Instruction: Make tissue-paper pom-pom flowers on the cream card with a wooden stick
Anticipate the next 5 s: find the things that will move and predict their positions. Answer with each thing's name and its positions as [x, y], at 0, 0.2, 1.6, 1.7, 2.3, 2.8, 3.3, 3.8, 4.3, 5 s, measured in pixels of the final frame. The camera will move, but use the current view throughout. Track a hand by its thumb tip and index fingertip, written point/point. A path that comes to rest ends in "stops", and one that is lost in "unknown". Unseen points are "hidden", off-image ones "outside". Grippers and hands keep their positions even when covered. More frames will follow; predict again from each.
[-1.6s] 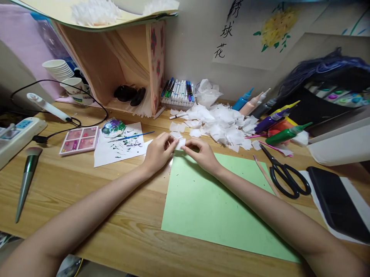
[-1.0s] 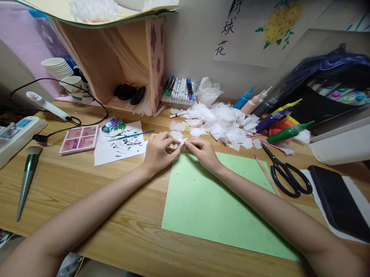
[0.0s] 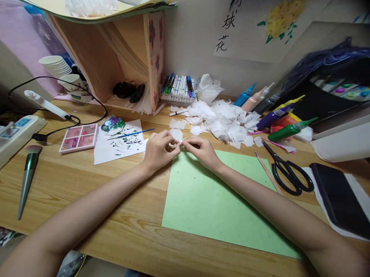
small white tissue paper piece: [180, 144] [180, 144] [181, 142] [181, 142] [181, 143] [188, 133] [182, 142] stops
left hand: [179, 144]/[177, 146] [178, 143]/[176, 146] [182, 145]/[183, 142] [182, 145]/[183, 142] [179, 142]/[178, 145] [162, 132]/[163, 137] [181, 142]/[182, 142] [181, 143]/[183, 144] [180, 143]/[180, 145] [176, 140]/[174, 143]
right hand: [183, 143]/[180, 147] [183, 143]/[180, 145] [183, 143]/[183, 144] [183, 143]/[183, 144] [183, 145]/[183, 145] [194, 137]/[195, 139] [184, 142]/[185, 143] [183, 142]/[184, 143] [182, 144]/[183, 145] [188, 141]/[189, 142]

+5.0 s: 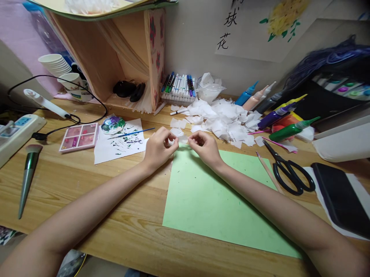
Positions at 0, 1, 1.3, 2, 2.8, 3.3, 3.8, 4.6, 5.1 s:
small white tissue paper piece: [183, 141] [183, 141] [183, 142] [181, 143] [181, 140] hidden hidden [173, 136] [183, 147]
left hand: [176, 139]/[174, 143] [180, 143]/[182, 142] [182, 143]/[180, 143] [180, 144]/[178, 146] [177, 139]/[175, 141] [161, 129]/[163, 123] unknown
right hand: [188, 141]/[189, 142] [187, 142]/[183, 143] [186, 142]/[183, 146] [182, 148]/[179, 147] [185, 142]/[183, 146] [196, 144]/[195, 129] unknown

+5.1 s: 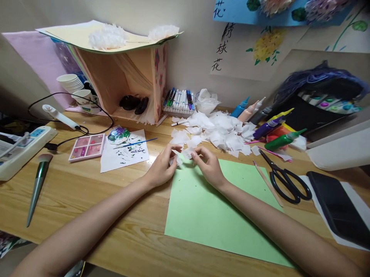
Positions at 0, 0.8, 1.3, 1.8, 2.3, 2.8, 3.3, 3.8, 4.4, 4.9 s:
small white tissue paper piece: [184, 156] [182, 156] [183, 155] [184, 158] [184, 159] [185, 159] [184, 159] [185, 159] [184, 157] [175, 148]
left hand: [176, 159]/[182, 151] [183, 157]/[180, 152] [183, 159]/[181, 159] [182, 160]/[178, 163] [183, 160]/[179, 163] [184, 161]/[182, 162] [183, 160]/[181, 164] [184, 161]/[183, 163] [180, 157]/[179, 160] [171, 149]/[169, 154]
right hand: [191, 153]/[191, 158] [186, 156]/[186, 161] [186, 155]/[186, 164] [185, 161]/[183, 162] [185, 161]/[185, 163] [185, 161]/[185, 162] [185, 161]/[185, 161] [185, 161]/[185, 162] [187, 160]/[189, 160] [196, 151]/[198, 151]

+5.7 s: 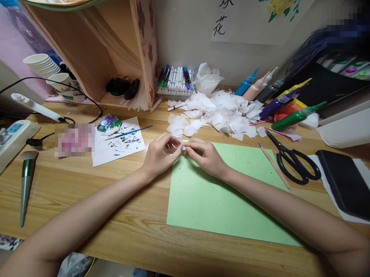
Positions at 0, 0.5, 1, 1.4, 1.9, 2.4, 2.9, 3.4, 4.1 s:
left hand: [181, 146]/[180, 145] [181, 146]/[180, 146] [180, 147]/[180, 148] [184, 150]/[183, 147] [181, 149]/[181, 150] [180, 146]/[180, 147] [173, 140]/[171, 134] [182, 147]/[179, 148] [184, 150]/[184, 146]
right hand: [186, 148]/[178, 151] [185, 148]/[182, 156] [184, 148]/[180, 152] [185, 147]/[184, 149] [184, 148]/[186, 151] [185, 146]/[187, 150] [187, 143]/[187, 146] [185, 146]/[182, 149] [184, 147]/[184, 149]

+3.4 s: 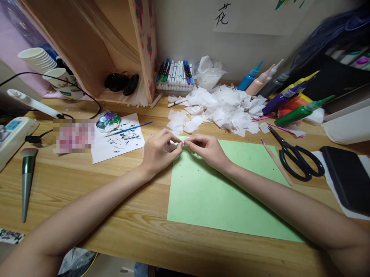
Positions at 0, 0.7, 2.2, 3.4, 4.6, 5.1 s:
left hand: [182, 143]/[179, 144] [185, 146]/[184, 143] [175, 143]/[178, 141] [183, 144]/[182, 146] stops
right hand: [186, 143]/[182, 145] [185, 143]/[184, 145] [190, 137]/[188, 134] [185, 145]/[183, 146] [186, 146]/[188, 149] [185, 145]/[189, 148]

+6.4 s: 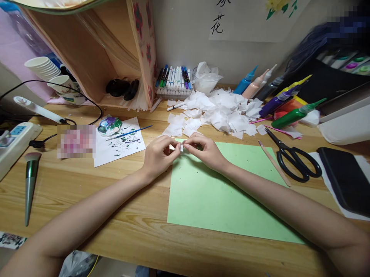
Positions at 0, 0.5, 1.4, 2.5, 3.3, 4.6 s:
small white tissue paper piece: [182, 147] [182, 147] [183, 150] [183, 147] [171, 136] [182, 149]
left hand: [181, 146]/[179, 149] [181, 146]/[179, 149] [180, 148]/[180, 151] [178, 146]/[176, 149] [166, 136]/[165, 140] [181, 147]/[178, 151]
right hand: [184, 145]/[181, 148] [184, 146]/[183, 148] [185, 148]/[185, 151] [187, 148]/[190, 151] [196, 136]/[196, 133] [184, 147]/[183, 151]

